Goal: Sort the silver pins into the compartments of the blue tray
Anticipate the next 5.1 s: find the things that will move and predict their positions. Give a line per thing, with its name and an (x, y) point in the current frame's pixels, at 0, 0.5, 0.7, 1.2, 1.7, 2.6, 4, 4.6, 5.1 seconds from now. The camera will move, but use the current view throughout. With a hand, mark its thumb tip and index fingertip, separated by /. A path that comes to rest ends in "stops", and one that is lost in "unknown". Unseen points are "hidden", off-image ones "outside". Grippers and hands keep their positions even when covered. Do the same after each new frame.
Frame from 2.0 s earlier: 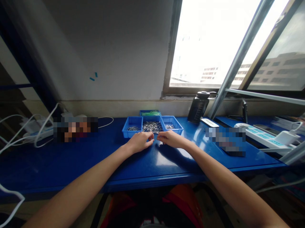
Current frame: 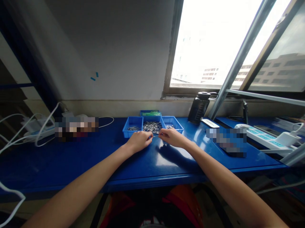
right hand: (160, 136)/(159, 138) (159, 138)/(159, 140) (158, 140)/(158, 142) (158, 142)/(157, 143) (158, 140)/(157, 141) (159, 139)/(158, 141) (158, 137)/(157, 138) (158, 139)/(157, 141) (157, 140)/(156, 141)

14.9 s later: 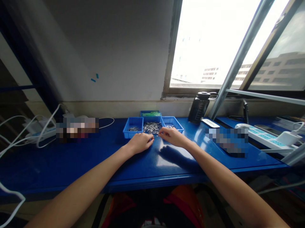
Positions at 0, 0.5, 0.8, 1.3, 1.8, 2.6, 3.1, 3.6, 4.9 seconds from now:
right hand: (160, 135)/(159, 136) (160, 135)/(159, 137) (158, 139)/(158, 140) (158, 140)/(158, 142) (158, 140)/(157, 141) (161, 137)/(159, 139) (159, 140)/(158, 141) (156, 142)/(157, 144) (160, 138)/(159, 140)

